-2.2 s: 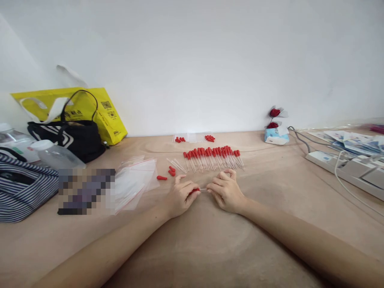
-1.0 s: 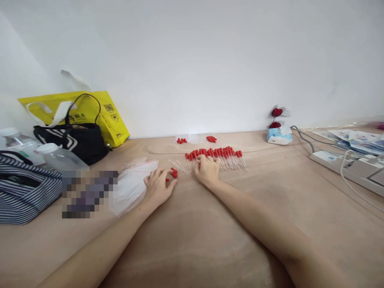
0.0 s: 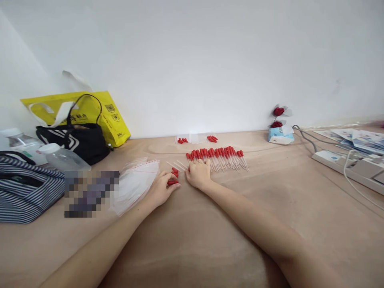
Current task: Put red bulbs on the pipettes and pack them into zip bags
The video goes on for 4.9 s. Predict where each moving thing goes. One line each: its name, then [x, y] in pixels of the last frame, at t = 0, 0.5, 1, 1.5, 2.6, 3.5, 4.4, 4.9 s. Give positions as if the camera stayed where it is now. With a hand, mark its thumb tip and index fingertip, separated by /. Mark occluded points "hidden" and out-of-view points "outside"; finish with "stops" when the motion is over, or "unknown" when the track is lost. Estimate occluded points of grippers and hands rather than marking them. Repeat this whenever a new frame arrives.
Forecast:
red rubber bulb: [172, 182] [179, 183] [189, 185] [190, 180] [190, 185] [190, 185] [185, 157] [185, 156]
clear glass pipette: [183, 167] [202, 182] [203, 187] [202, 180] [200, 184] [199, 185] hidden hidden
left hand: [178, 184]/[177, 183] [182, 184]/[183, 184] [190, 184]/[192, 185] [190, 182]/[192, 178] [193, 185]/[194, 186] [192, 184]/[194, 183] [180, 175]/[177, 173] [172, 176]/[174, 173]
right hand: [187, 170]/[190, 171] [212, 188]/[217, 191] [211, 187]/[215, 188] [212, 182]/[207, 183] [213, 186]/[203, 185] [208, 188]/[205, 188] [188, 164]/[187, 164] [187, 166]/[189, 164]

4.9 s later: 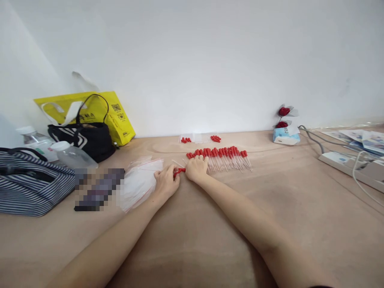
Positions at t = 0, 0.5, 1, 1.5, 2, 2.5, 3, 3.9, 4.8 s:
red rubber bulb: [176, 172] [195, 182] [199, 184] [198, 181] [199, 185] [200, 189] [200, 191] [195, 160] [193, 154]
clear glass pipette: hidden [215, 176] [213, 182] [209, 180] [207, 185] [209, 188] [208, 191] [201, 169] [195, 165]
left hand: [176, 175]/[178, 171] [193, 182]/[198, 180] [199, 183]/[202, 184] [200, 182]/[201, 182] [200, 186]/[201, 188] [201, 190]/[204, 192] [204, 192]/[204, 195] [184, 175]/[183, 169] [168, 169]/[176, 164]
right hand: [191, 165]/[193, 164] [225, 178]/[220, 174] [222, 183]/[220, 185] [219, 185]/[215, 185] [221, 185]/[211, 187] [222, 187]/[213, 190] [217, 190]/[211, 192] [202, 172]/[202, 169] [181, 172]/[182, 171]

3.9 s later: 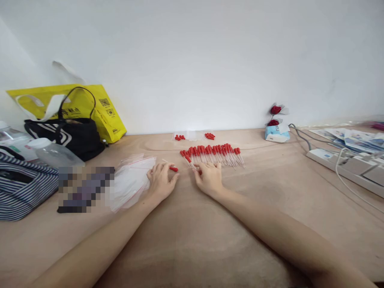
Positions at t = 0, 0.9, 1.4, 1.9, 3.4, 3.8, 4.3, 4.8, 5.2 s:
clear glass pipette: [194, 167] [187, 163] [184, 161] stops
red rubber bulb: [173, 169] [173, 168] [214, 172] [220, 173] [208, 175] [207, 176] [207, 181] stops
clear glass pipette: [168, 162] [174, 163] [176, 164] [179, 172] [199, 175] [199, 176] stops
left hand: [177, 174]/[175, 168] [161, 167]/[169, 163] [170, 162]/[171, 165] [178, 170]/[182, 169] [192, 178]/[196, 176] [192, 177]/[197, 177] [188, 177]/[197, 180] [191, 180]/[196, 182] [191, 179]/[196, 181]
right hand: [195, 171]/[195, 167] [174, 170]/[175, 169] [217, 175]/[215, 174] [221, 177]/[218, 173] [207, 179]/[205, 179] [206, 179]/[204, 180] [205, 183]/[205, 186] [205, 183]/[206, 186] [202, 182]/[203, 184]

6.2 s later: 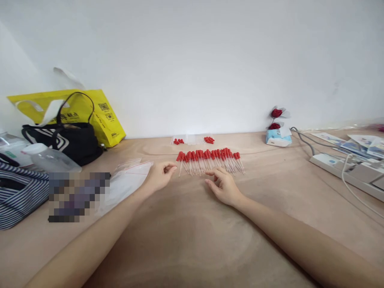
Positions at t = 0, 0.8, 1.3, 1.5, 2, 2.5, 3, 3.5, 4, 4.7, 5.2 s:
red rubber bulb: [179, 158] [179, 158] [179, 158] [179, 158] [179, 158] [179, 158] [179, 158] [179, 158] [179, 158] [179, 158] [181, 149]
clear zip bag: hidden hidden [138, 181] [138, 182] [195, 197] [210, 193] [207, 193] [207, 191] [202, 193] [204, 190] [204, 190]
left hand: [176, 168]/[178, 167] [171, 166]/[168, 163] [139, 191]/[137, 191] [135, 189]/[136, 193] [184, 202]/[191, 217] [193, 196]/[201, 206] [193, 192]/[198, 183] [192, 193]/[191, 190] [193, 196]/[205, 188] [186, 187]/[193, 182] [189, 152]/[187, 151]
right hand: [208, 181]/[205, 175] [208, 186]/[203, 184] [207, 188]/[202, 186] [207, 189]/[203, 188] [213, 196]/[210, 176] [216, 198]/[218, 198] [212, 198]/[207, 186] [212, 196]/[208, 189] [206, 213]/[200, 177] [204, 207]/[200, 180] [206, 198]/[203, 180]

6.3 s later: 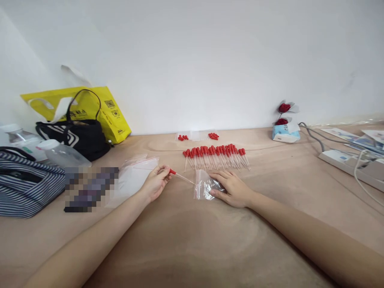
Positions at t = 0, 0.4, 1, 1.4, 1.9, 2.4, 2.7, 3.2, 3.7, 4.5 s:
red rubber bulb: hidden hidden hidden hidden hidden hidden [177, 159] [168, 166] [160, 175] [163, 175]
clear glass pipette: hidden hidden hidden hidden hidden hidden [184, 165] [178, 170] [170, 176] [177, 178]
red rubber bulb: hidden hidden hidden hidden hidden [185, 149] [158, 164] [163, 177] [191, 186] [200, 183]
clear glass pipette: hidden hidden hidden hidden hidden [184, 162] [172, 173] [178, 183] [205, 186] [214, 183]
red rubber bulb: [172, 172] [186, 178] [199, 190] stops
clear glass pipette: [185, 179] [199, 182] [214, 190] stops
left hand: [170, 168]/[168, 168] [185, 175]/[181, 175] [193, 191]/[196, 188] [193, 192]/[193, 181] [183, 171]/[183, 169] [187, 159]/[184, 153] [174, 170]/[162, 155] [174, 177]/[168, 174] [192, 189]/[190, 177] [174, 178]/[175, 175]
right hand: [212, 194]/[208, 177] [212, 194]/[208, 176] [230, 205]/[220, 171] [225, 209]/[215, 177] stops

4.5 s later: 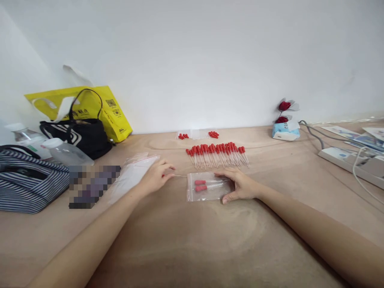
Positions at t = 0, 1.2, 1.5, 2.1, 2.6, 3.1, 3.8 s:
pipette with red bulb: hidden hidden hidden hidden [192, 156] [190, 161] [172, 178]
red rubber bulb: [164, 173] [164, 181] [179, 184] [202, 186] stops
clear glass pipette: [178, 175] [179, 183] [193, 185] [215, 185] stops
left hand: [175, 175]/[175, 173] [167, 183]/[166, 184] [183, 186]/[182, 188] [197, 187]/[193, 183] [191, 155]/[188, 156] [191, 151]/[185, 153] [164, 169]/[160, 170]

